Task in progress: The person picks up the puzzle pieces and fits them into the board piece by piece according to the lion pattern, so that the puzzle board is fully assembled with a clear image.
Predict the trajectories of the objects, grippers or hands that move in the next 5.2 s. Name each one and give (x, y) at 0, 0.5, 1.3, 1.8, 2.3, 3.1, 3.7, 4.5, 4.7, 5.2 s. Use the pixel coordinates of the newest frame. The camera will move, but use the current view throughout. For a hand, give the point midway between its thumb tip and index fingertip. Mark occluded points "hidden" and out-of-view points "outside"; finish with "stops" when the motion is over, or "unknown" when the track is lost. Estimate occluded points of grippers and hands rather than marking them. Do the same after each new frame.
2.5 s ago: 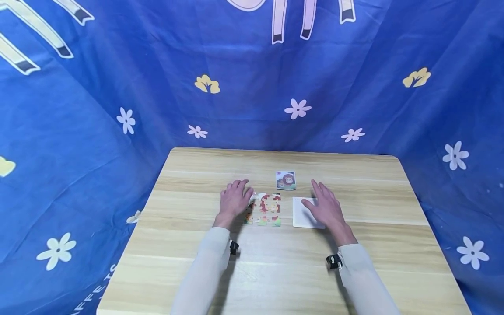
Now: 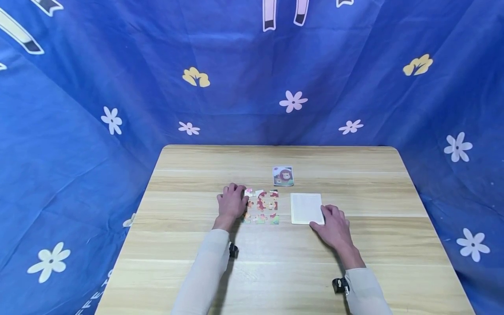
pale corner puzzle piece with pink logo: (249, 192) (249, 192) (249, 192) (250, 192) (260, 198) (273, 201) (280, 205) (289, 202) (291, 203) (294, 203)
left hand: (233, 192) (233, 192) (233, 192) (236, 191) (248, 196) (258, 201) (265, 204) (275, 202) (277, 202) (281, 202)

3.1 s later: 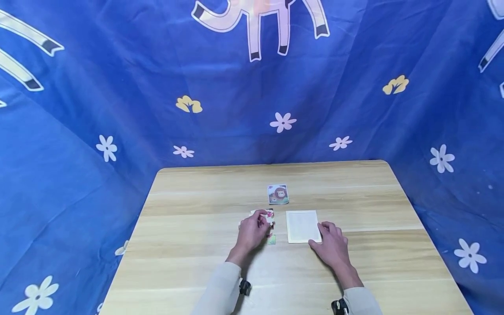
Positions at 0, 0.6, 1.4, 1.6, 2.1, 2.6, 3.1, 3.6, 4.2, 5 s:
pale corner puzzle piece with pink logo: (269, 218) (276, 222) (285, 218) (287, 219) (290, 219) (292, 218) stops
left hand: (254, 219) (262, 221) (271, 218) (273, 219) (277, 219) (278, 218) (278, 216) (279, 217) (280, 216) (272, 214)

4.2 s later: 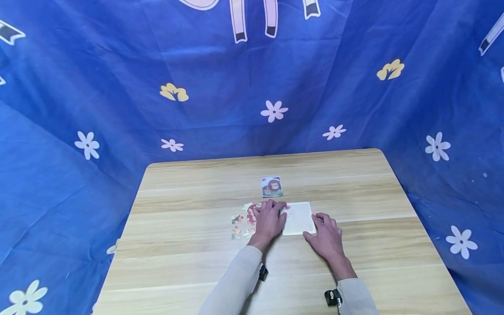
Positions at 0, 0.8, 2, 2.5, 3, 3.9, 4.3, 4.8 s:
left hand: (272, 209) (265, 207) (242, 206) (236, 206) (233, 206) (234, 206) stops

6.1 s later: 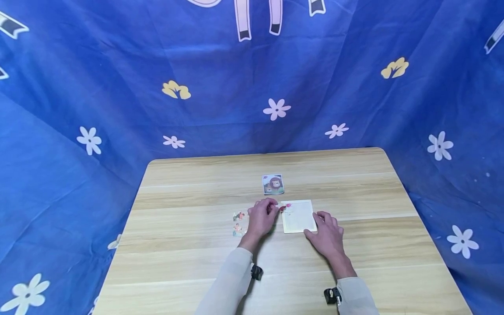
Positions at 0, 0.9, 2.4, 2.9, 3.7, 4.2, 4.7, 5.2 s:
pale edge puzzle piece with red mane patch: (281, 207) (291, 207) (299, 207) stops
left hand: (265, 207) (275, 206) (281, 205) (281, 205) (282, 206) (281, 206) (280, 206) (274, 203)

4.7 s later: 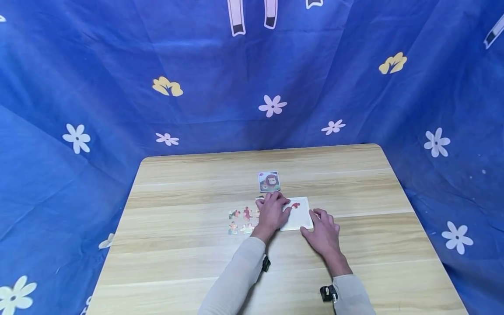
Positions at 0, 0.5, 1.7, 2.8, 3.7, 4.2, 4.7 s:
red mane puzzle piece with dark corner: (260, 200) (260, 200) (260, 200) (259, 202) (262, 202) (271, 204) (283, 204)
left hand: (277, 205) (270, 202) (245, 198) (244, 202) (247, 201) (255, 204) (268, 204)

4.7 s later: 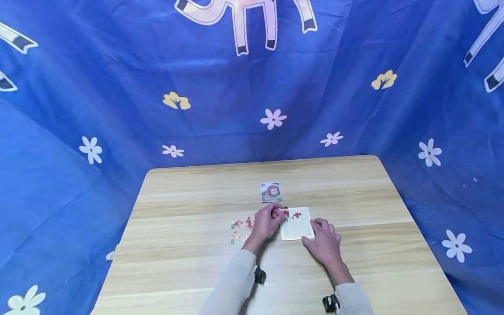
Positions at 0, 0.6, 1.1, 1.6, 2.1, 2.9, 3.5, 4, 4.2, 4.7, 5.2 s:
red mane puzzle piece with dark corner: (284, 212) (293, 213) (299, 212) stops
left hand: (270, 212) (278, 212) (286, 213) (288, 213) (289, 211) (288, 213) (283, 212) (269, 212) (262, 213) (250, 214) (241, 217)

